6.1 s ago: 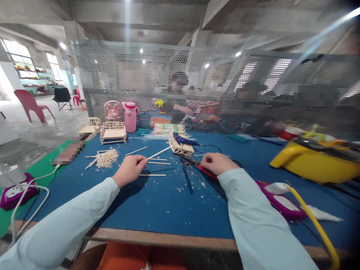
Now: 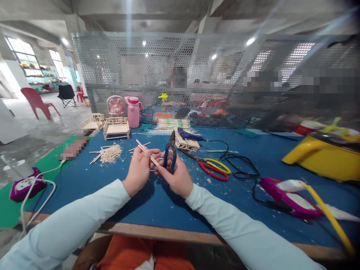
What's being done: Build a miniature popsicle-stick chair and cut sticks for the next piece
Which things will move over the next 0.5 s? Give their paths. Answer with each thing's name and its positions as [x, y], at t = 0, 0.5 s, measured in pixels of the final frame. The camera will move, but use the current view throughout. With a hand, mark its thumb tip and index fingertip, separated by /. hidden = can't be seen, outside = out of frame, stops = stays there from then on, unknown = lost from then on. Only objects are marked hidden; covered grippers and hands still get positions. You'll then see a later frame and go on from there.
left hand: [152, 148]/[147, 150] [162, 153]/[159, 155]

